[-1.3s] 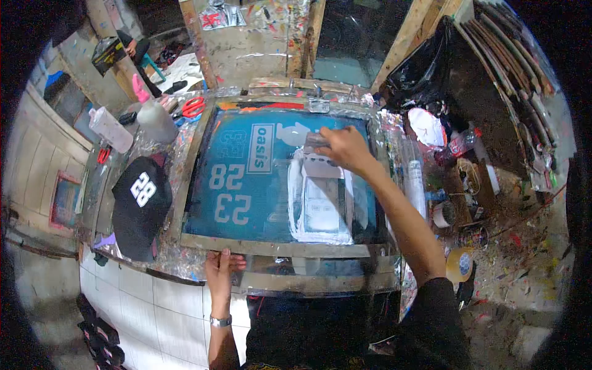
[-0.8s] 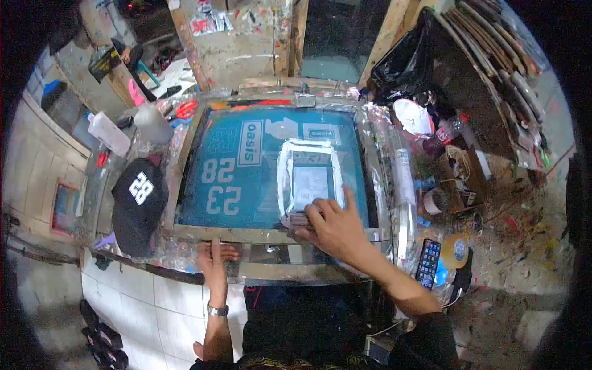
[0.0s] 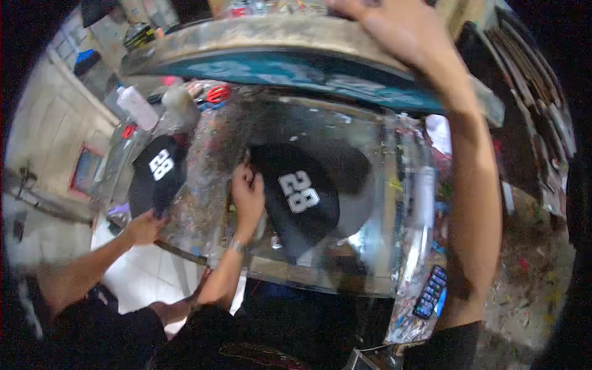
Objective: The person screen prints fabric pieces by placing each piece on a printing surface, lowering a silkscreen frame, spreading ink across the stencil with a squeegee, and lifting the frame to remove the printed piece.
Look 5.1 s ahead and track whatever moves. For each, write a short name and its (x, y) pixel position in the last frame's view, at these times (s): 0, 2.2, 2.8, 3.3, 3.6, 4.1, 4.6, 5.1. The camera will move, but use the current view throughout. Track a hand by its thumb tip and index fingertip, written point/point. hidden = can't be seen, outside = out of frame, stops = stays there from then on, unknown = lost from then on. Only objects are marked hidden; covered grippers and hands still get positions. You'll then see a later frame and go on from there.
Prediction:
wooden silkscreen frame with teal mesh: (305, 69) (311, 65) (293, 165) (293, 163) (293, 166) (296, 166) (303, 91) (306, 58)
small wooden squeegee: hidden hidden (317, 213) (324, 187) (329, 138) (310, 226) (344, 43) (339, 132)
charcoal fabric cap panel: (350, 185) (318, 199) hidden hidden hidden hidden (321, 196) (166, 180)
left hand: (258, 176)/(247, 167) (287, 229)/(290, 200) (229, 226)/(227, 227) (229, 226)/(230, 229) (231, 228)/(230, 233) (227, 227)/(229, 232) (296, 155)/(287, 128) (127, 197)/(124, 196)
right hand: outside/(377, 34) outside/(368, 23) (314, 220)/(324, 204) (322, 195)/(329, 180) (326, 144)/(331, 131) (318, 233)/(322, 221) (316, 45)/(373, 47) outside

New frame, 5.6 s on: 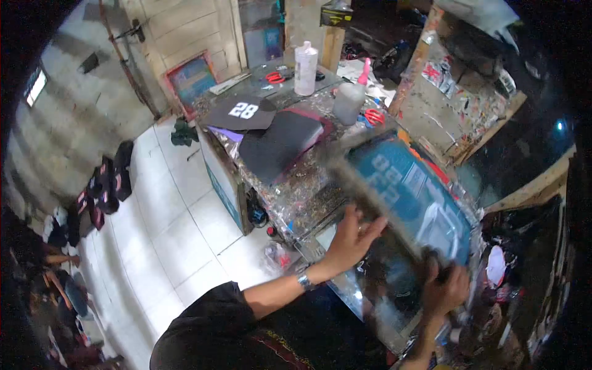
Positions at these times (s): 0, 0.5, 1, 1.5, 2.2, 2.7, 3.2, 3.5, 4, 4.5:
wooden silkscreen frame with teal mesh: (407, 199) (397, 219) (399, 213) stops
small wooden squeegee: (435, 262) (399, 281) stops
stack of fabric cap panels: (280, 145) (280, 145) (287, 140) (291, 139) (293, 134) (298, 242) (344, 257) (348, 254) (347, 258) (346, 259)
left hand: (378, 220)/(363, 201) (319, 217)/(312, 217) (262, 148)/(260, 157) (273, 141)/(258, 139) (274, 144)/(266, 139) (230, 237)/(233, 220) (305, 251)/(305, 225) (305, 242)/(301, 219) (305, 247)/(307, 227) (304, 237)/(303, 225)
right hand: (433, 259)/(453, 260) (317, 199)/(321, 190) (290, 256)/(288, 254) (309, 265)/(307, 266) (307, 278)/(306, 275) (382, 246)/(351, 236) (364, 292)/(381, 275) (372, 292)/(388, 278) (369, 299)/(380, 284) (376, 293)/(385, 281)

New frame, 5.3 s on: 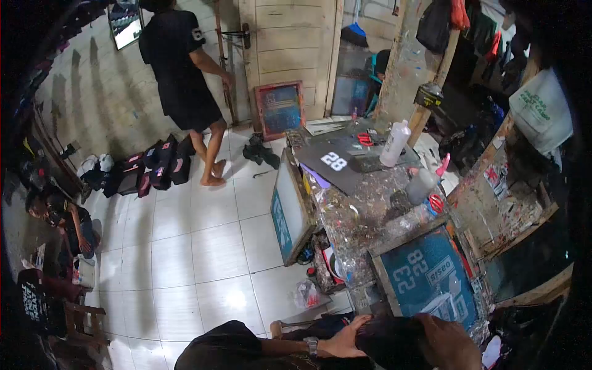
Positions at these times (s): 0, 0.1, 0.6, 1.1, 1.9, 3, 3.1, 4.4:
wooden silkscreen frame with teal mesh: (430, 282) (430, 282) (430, 282) (430, 282) (430, 282) (470, 272) (480, 264) (504, 250)
small wooden squeegee: (415, 342) (415, 342) (415, 342) (415, 342) hidden (512, 293) (518, 289) hidden
stack of fabric cap panels: (393, 341) (396, 335) (400, 318) (398, 316) (372, 221) (409, 252) (409, 252) (462, 278)
left hand: (367, 353)/(369, 313) (374, 350)/(368, 309) (358, 314)/(348, 287) (355, 299)/(358, 289) (331, 215)/(329, 209) (431, 250)/(429, 229) (415, 248)/(415, 229) (457, 251)/(458, 242)
right hand: (422, 340)/(421, 318) (417, 326)/(417, 305) (427, 331)/(430, 316) (392, 342)/(402, 336) (402, 209)/(410, 198) (510, 292)/(515, 300) (515, 286)/(521, 295) (548, 250)/(551, 255)

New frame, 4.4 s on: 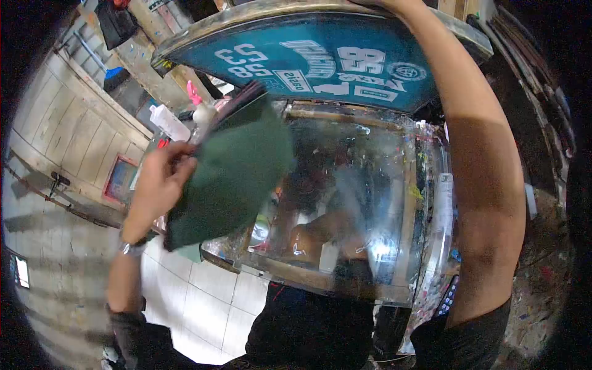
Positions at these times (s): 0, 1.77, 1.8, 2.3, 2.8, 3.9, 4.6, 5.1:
wooden silkscreen frame with teal mesh: (319, 60) hidden hidden hidden (319, 72) (317, 178) (308, 175) (324, 146)
small wooden squeegee: hidden hidden hidden hidden hidden (340, 173) (333, 230) (330, 126)
green fabric cap panel: hidden hidden hidden hidden (337, 204) hidden hidden (321, 218)

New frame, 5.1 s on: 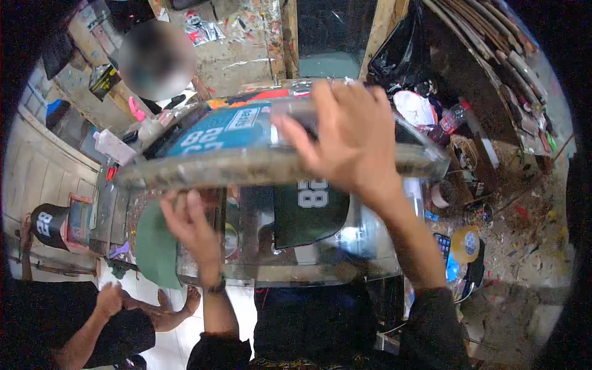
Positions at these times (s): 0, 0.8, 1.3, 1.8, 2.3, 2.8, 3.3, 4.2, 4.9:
wooden silkscreen frame with teal mesh: (282, 139) (243, 59) (266, 66) (307, 82) (274, 173) (271, 171) (276, 171) (247, 62) hidden
small wooden squeegee: (301, 116) hidden hidden hidden (312, 198) (300, 134) (304, 225) hidden hidden
green fabric cap panel: (311, 211) (115, 252) (54, 277) (54, 277) (54, 277) (54, 277) (54, 277) (54, 277) hidden
dark gray fabric cap panel: hidden hidden hidden (309, 194) hidden hidden hidden (235, 210) (135, 230)
left hand: (192, 188)/(185, 185) (126, 237)/(110, 236) unknown
right hand: (281, 119)/(320, 101) outside unknown

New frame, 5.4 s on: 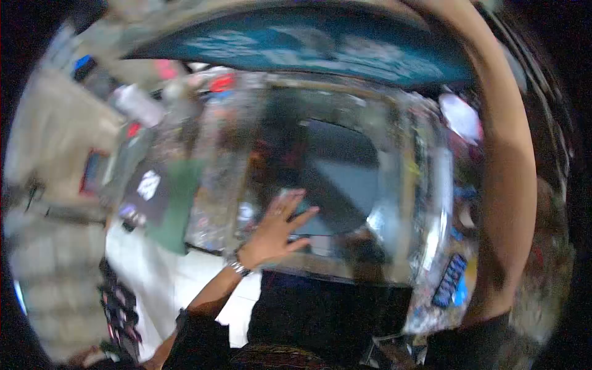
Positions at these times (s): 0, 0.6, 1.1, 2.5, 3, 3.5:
wooden silkscreen frame with teal mesh: hidden (299, 151) (301, 152) (315, 41) (297, 34) (304, 3)
small wooden squeegee: hidden (330, 208) (334, 174) outside hidden hidden
blue-gray fabric cap panel: hidden hidden hidden (334, 175) (106, 182) (108, 174)

